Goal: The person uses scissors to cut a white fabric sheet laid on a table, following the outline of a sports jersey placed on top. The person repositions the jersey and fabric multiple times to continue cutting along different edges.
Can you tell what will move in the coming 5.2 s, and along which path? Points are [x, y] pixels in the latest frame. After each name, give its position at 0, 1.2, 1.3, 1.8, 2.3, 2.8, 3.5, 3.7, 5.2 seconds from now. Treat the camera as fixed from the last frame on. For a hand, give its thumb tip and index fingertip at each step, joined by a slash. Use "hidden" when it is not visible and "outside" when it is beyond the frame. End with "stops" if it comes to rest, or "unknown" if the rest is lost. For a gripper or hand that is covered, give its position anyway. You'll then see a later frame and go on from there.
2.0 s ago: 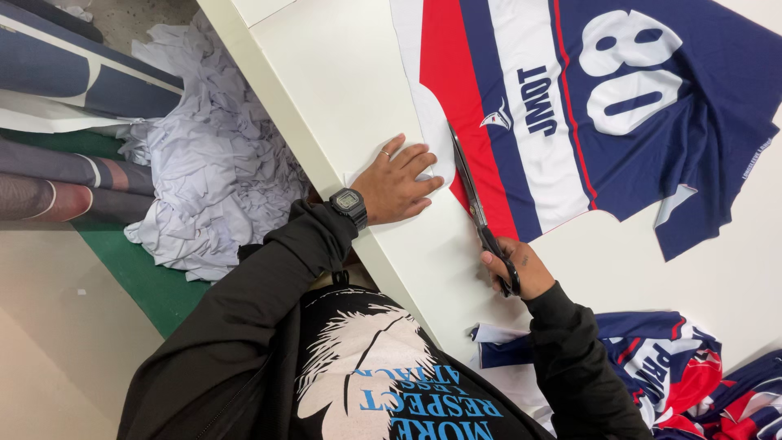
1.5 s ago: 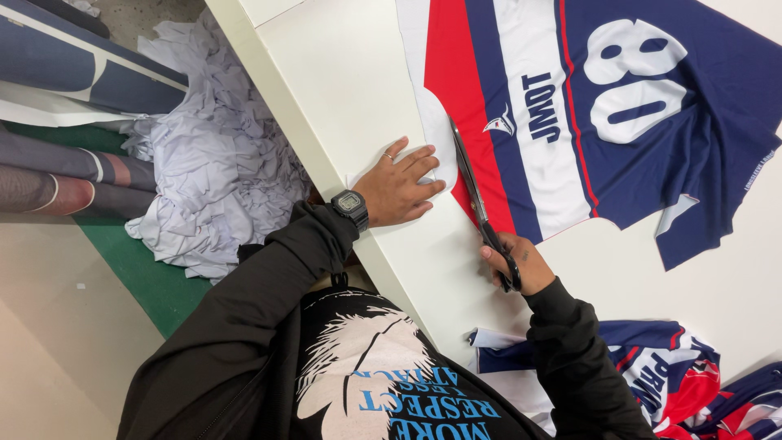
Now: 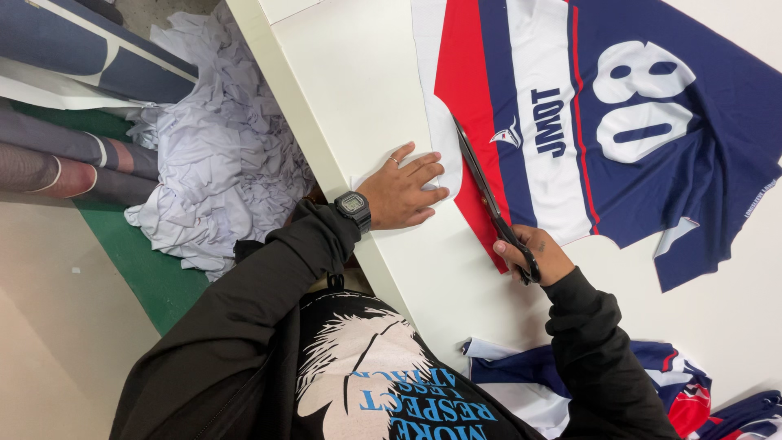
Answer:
large black scissors: [496, 214] [504, 196] [504, 196] [515, 189] [522, 178] [521, 171] [526, 166] [529, 166] [418, 248]
white fabric offcut strip: [442, 132] [442, 132] [442, 132] [442, 132] [442, 132] [442, 132] [442, 132] [442, 132] [384, 124]
left hand: [430, 212]/[442, 193] [432, 210]/[442, 189] [432, 209]/[443, 190] [432, 210]/[443, 190] [431, 210]/[443, 191] [429, 210]/[441, 192] [430, 211]/[442, 192] [430, 212]/[442, 193] [391, 142]/[390, 125]
right hand: [494, 243]/[507, 254] [502, 224]/[519, 235] [503, 224]/[520, 234] [517, 219]/[530, 226] [536, 205]/[546, 216] [530, 197]/[544, 206] [533, 197]/[546, 201] [536, 196]/[550, 200] [408, 281]/[414, 293]

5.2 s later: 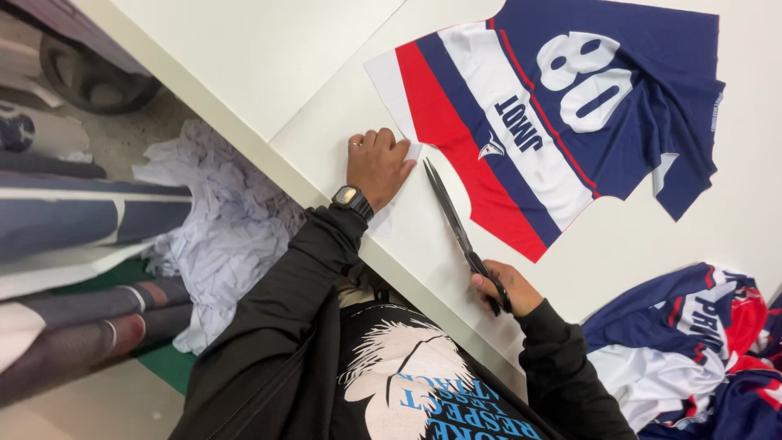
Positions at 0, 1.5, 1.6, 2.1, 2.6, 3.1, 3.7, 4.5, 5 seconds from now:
large black scissors: [466, 246] [441, 242] [441, 241] [436, 229] [434, 228] [431, 221] [429, 215] [427, 208] [424, 197]
white fabric offcut strip: [411, 149] [402, 152] [403, 151] [401, 149] [399, 148] [396, 146] [383, 134] stops
right hand: [471, 277]/[478, 287] [437, 272]/[445, 285] [437, 270]/[445, 283] [431, 260]/[437, 274] [431, 255]/[436, 271] [426, 248]/[433, 265] [424, 242]/[432, 260] [421, 236]/[429, 251] [422, 221]/[426, 241]

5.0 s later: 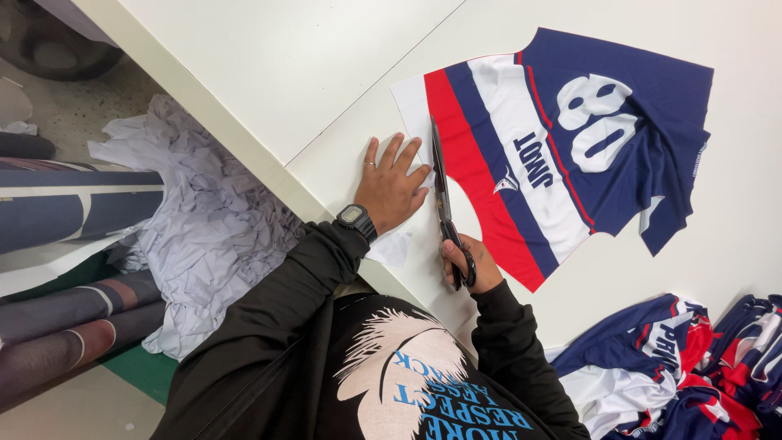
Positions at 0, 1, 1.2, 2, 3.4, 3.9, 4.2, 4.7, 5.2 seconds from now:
large black scissors: [445, 214] [440, 199] [442, 199] [445, 194] [442, 179] [439, 173] [441, 170] [466, 228] [485, 260]
JMQT 08 jersey panel: [563, 149] [563, 149] [563, 149] [563, 149] [563, 149] [563, 149] [563, 149] [563, 149] [541, 187]
white fabric offcut strip: [424, 159] [424, 159] [424, 159] [424, 159] [424, 159] [424, 159] [424, 159] [370, 268] hidden
left hand: [424, 192]/[426, 171] [421, 188]/[423, 167] [424, 157]/[421, 131] [412, 143]/[412, 119] [412, 144]/[410, 118] [410, 144]/[408, 119] [412, 144]/[410, 118] [359, 265]/[358, 254] [273, 250]/[265, 243]
right hand: [445, 239]/[446, 257] [438, 227]/[442, 246] [444, 225]/[444, 245] [441, 221]/[447, 239] [446, 202]/[446, 224] [444, 195]/[444, 219] [441, 194]/[446, 215] [449, 266]/[449, 268] [450, 285]/[474, 297]

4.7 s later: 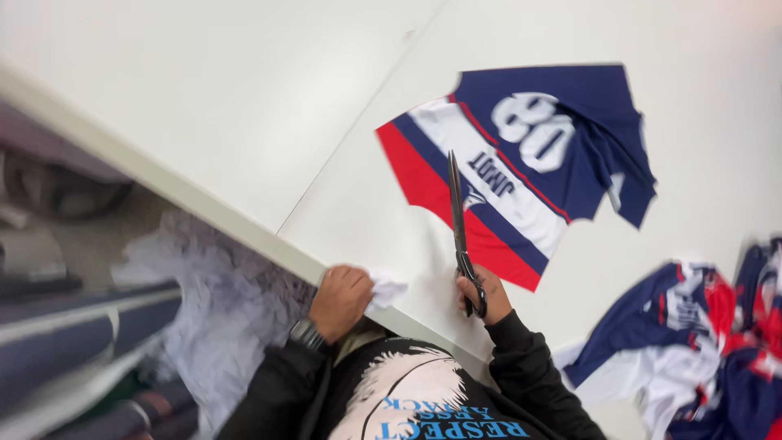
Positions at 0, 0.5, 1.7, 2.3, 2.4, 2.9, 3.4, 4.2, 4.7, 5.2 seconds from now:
large black scissors: [461, 242] [485, 268] [560, 352] [636, 366] [623, 347] [625, 271] hidden hidden [650, 285] [571, 311]
JMQT 08 jersey panel: [516, 158] [524, 195] hidden hidden hidden hidden hidden hidden hidden hidden
NORD PRIME jersey panel with white margin: [662, 328] [662, 328] [680, 389] [607, 286] [614, 278] [532, 257] [509, 245] [652, 167] [592, 198] [597, 213]
left hand: [372, 295]/[370, 285] [292, 297]/[283, 293] [507, 357]/[515, 334] [469, 239]/[476, 205] [467, 229]/[472, 197] [466, 360]/[478, 328] [526, 334]/[523, 295] [603, 127]/[692, 109] [434, 254]/[446, 213] [428, 279]/[431, 239]
right hand: [454, 278]/[455, 282] [460, 298]/[484, 305] [533, 377]/[539, 386] [610, 386]/[630, 393] [597, 373]/[618, 376] [612, 303]/[628, 306] [614, 240]/[630, 240] [667, 273]/[688, 280] [617, 304]/[641, 309] [564, 340]/[586, 337]

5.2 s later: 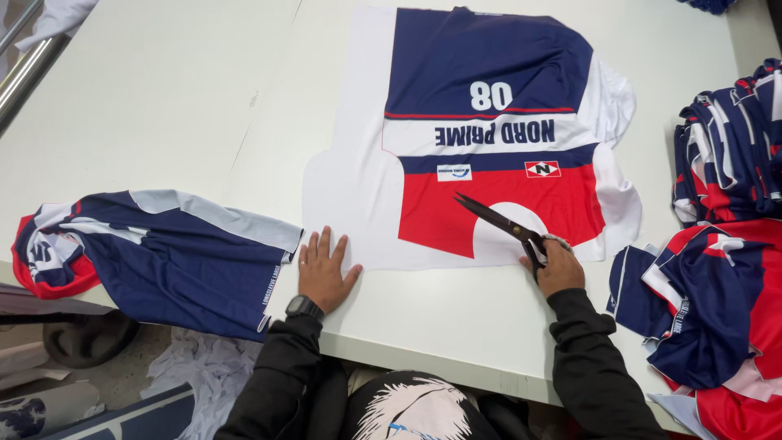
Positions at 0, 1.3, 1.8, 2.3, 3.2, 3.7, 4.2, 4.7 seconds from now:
large black scissors: [516, 230] [458, 386] [436, 367] [431, 361] [428, 345] [426, 344] [433, 337] [434, 333]
NORD PRIME jersey panel with white margin: [479, 134] [485, 167] [479, 195] stops
left hand: [358, 269]/[344, 237] [394, 273]/[387, 249] [400, 285]/[397, 262] stops
right hand: [523, 259]/[545, 245] [464, 417]/[457, 425] [428, 400]/[424, 414] [418, 392]/[419, 408] [418, 370]/[417, 391] [416, 370]/[413, 392] [426, 361]/[424, 381] [424, 355]/[424, 376]

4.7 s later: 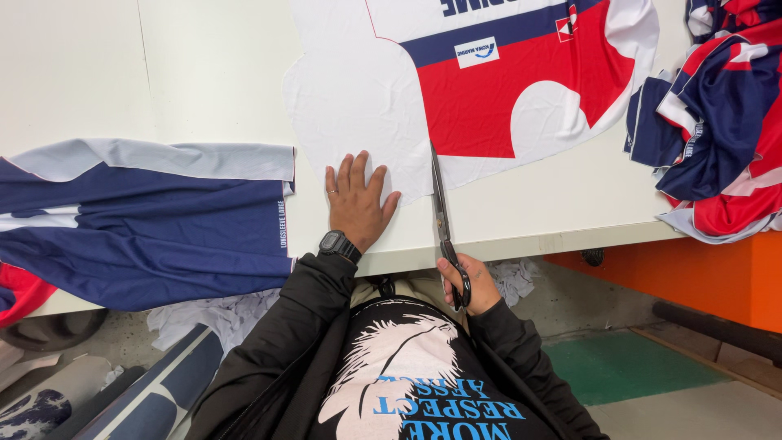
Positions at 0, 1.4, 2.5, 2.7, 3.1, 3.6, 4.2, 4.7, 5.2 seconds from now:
large black scissors: [444, 232] [443, 213] [443, 197] [443, 196] [442, 184] [440, 179] [438, 169] [442, 164] [444, 157]
right hand: [440, 259]/[442, 274] [440, 239]/[442, 255] [443, 218]/[446, 239] [440, 221]/[443, 237] [444, 204]/[445, 227] [437, 201]/[442, 221] [439, 190]/[442, 213] [443, 184]/[449, 209] [447, 177]/[451, 203]

